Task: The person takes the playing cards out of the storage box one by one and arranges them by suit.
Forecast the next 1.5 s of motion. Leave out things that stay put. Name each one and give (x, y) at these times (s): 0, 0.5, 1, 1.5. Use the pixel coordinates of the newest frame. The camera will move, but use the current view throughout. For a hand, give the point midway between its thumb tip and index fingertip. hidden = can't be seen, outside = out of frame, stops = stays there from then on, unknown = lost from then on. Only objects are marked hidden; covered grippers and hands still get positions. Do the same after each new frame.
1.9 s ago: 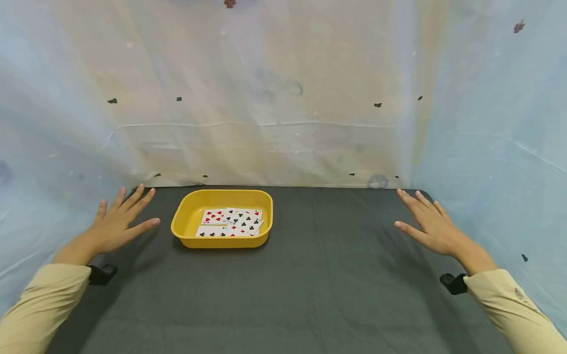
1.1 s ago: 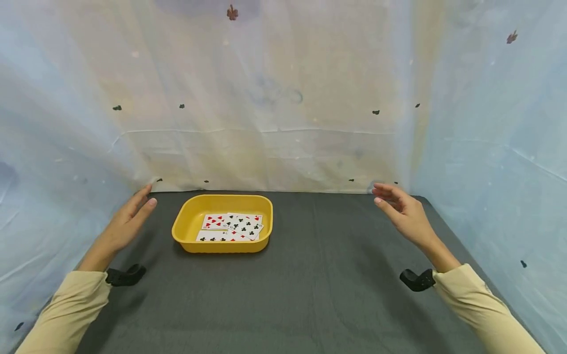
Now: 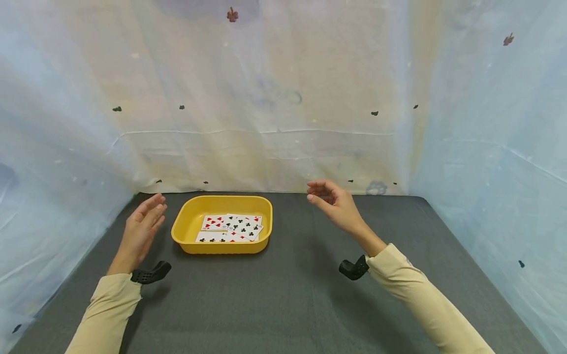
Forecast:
left hand: (158, 200) (164, 204) (170, 208) (175, 212)
right hand: (304, 192) (281, 193) (261, 198) (250, 207)

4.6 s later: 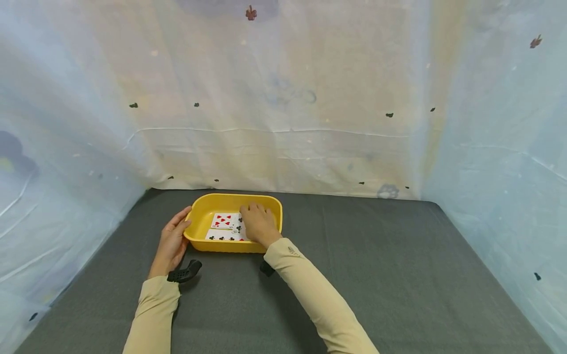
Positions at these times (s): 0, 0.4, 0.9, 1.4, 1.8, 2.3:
six of clubs playing card: (241, 224) (241, 222) (240, 221) (242, 217) (245, 213) (248, 211)
right hand: (240, 220) (238, 216) (236, 215) (240, 215) (242, 211) (244, 208)

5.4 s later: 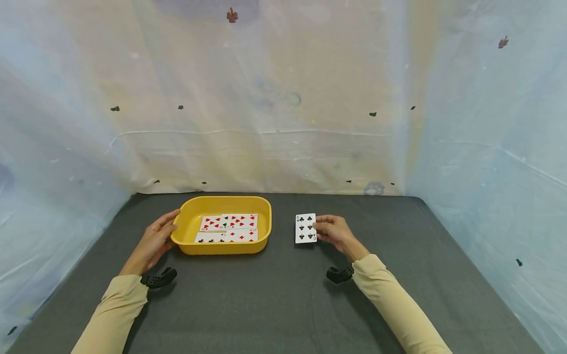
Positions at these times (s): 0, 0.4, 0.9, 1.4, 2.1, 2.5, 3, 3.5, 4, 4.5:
right hand: (310, 224) (307, 230) (305, 231) (306, 230) (303, 216) (292, 212) (275, 211) (254, 209) (241, 211) (235, 217)

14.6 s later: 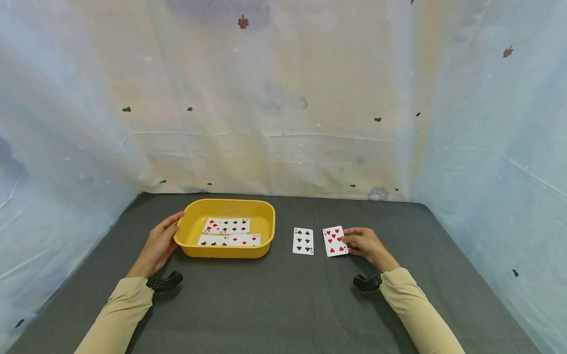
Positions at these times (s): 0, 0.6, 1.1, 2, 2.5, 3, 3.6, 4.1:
right hand: (339, 237) (339, 240) (340, 240) (340, 226) (332, 215) (323, 206) (301, 200) (278, 200)

